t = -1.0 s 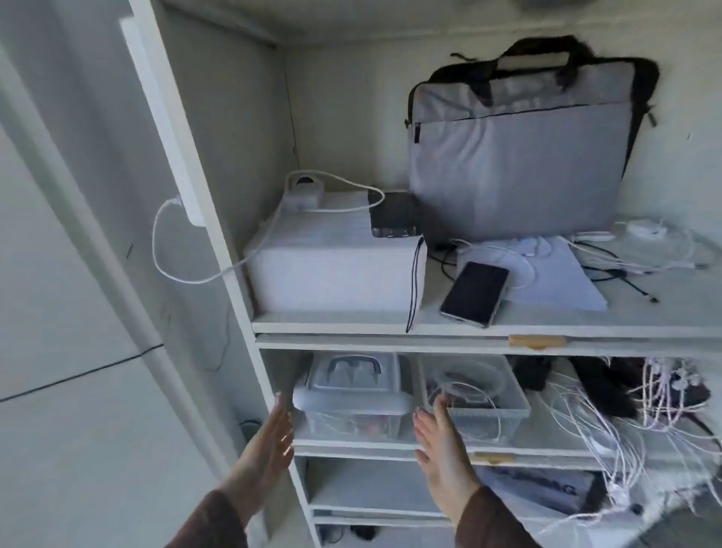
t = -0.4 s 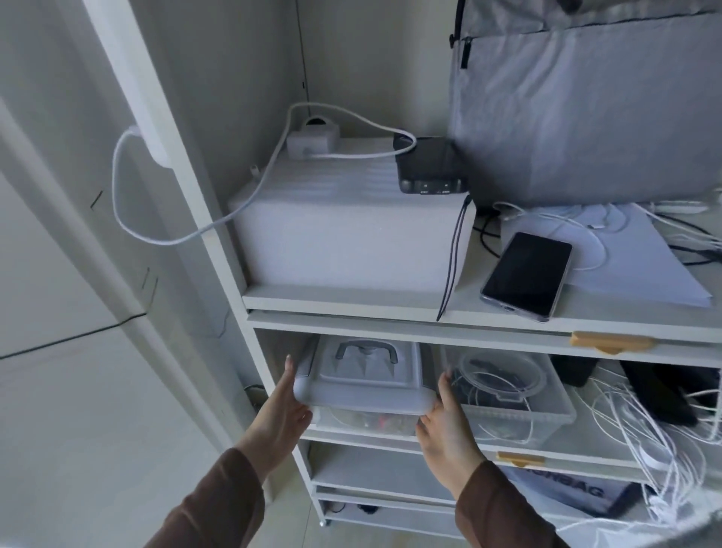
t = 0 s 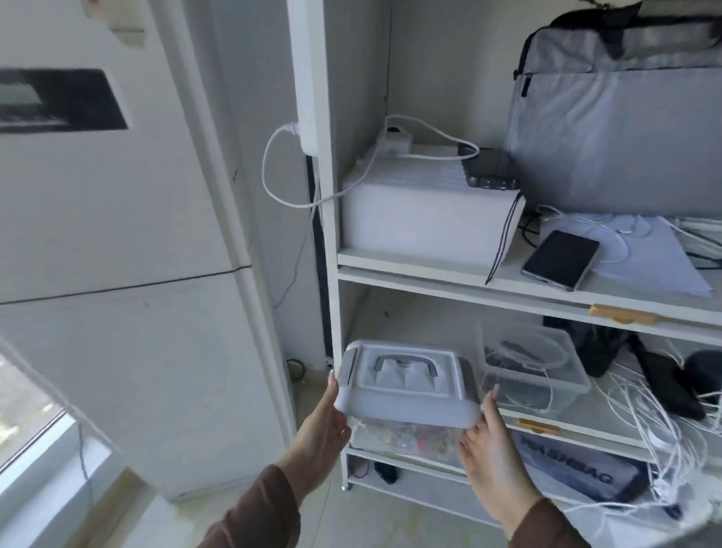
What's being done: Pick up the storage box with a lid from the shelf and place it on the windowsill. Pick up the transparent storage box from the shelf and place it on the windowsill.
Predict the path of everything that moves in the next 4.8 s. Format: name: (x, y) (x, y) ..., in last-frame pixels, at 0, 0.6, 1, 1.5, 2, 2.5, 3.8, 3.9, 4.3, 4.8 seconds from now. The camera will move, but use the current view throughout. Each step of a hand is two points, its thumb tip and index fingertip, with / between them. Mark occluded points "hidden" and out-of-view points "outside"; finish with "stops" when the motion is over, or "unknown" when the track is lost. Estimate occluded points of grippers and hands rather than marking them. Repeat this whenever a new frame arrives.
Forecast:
storage box with white lid and gray handle: (407, 398) outside outside outside outside stops
transparent plastic box of cables: (528, 367) (528, 367) (528, 367) (528, 367) (528, 367) (528, 367) (528, 367) (527, 366) (485, 376) (190, 468)
left hand: (339, 372)/(360, 379) outside outside outside outside outside (476, 316)/(488, 338) (478, 317)/(509, 343) (421, 339)/(455, 356) (18, 504)/(126, 467)
right hand: (487, 387)/(450, 383) (119, 467)/(94, 479) outside outside outside (2, 501)/outside (636, 342)/(589, 347) (624, 343)/(573, 350) (574, 348)/(520, 355) (246, 410)/(225, 423)

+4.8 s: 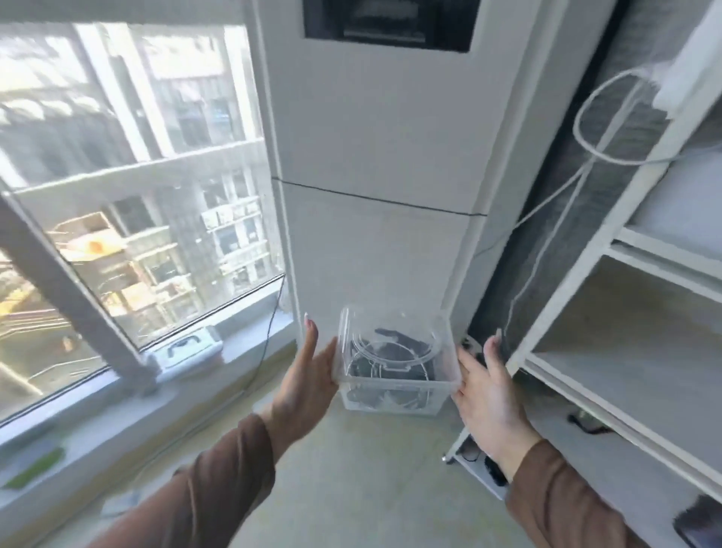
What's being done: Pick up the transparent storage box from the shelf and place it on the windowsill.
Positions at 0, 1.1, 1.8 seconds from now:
transparent plastic box of cables: (395, 362) (161, 333) (163, 333)
left hand: (308, 324)/(358, 336) (99, 341)/(132, 338) (103, 339)/(129, 344)
right hand: (479, 334)/(435, 339) (200, 297)/(186, 314) (199, 296)/(192, 315)

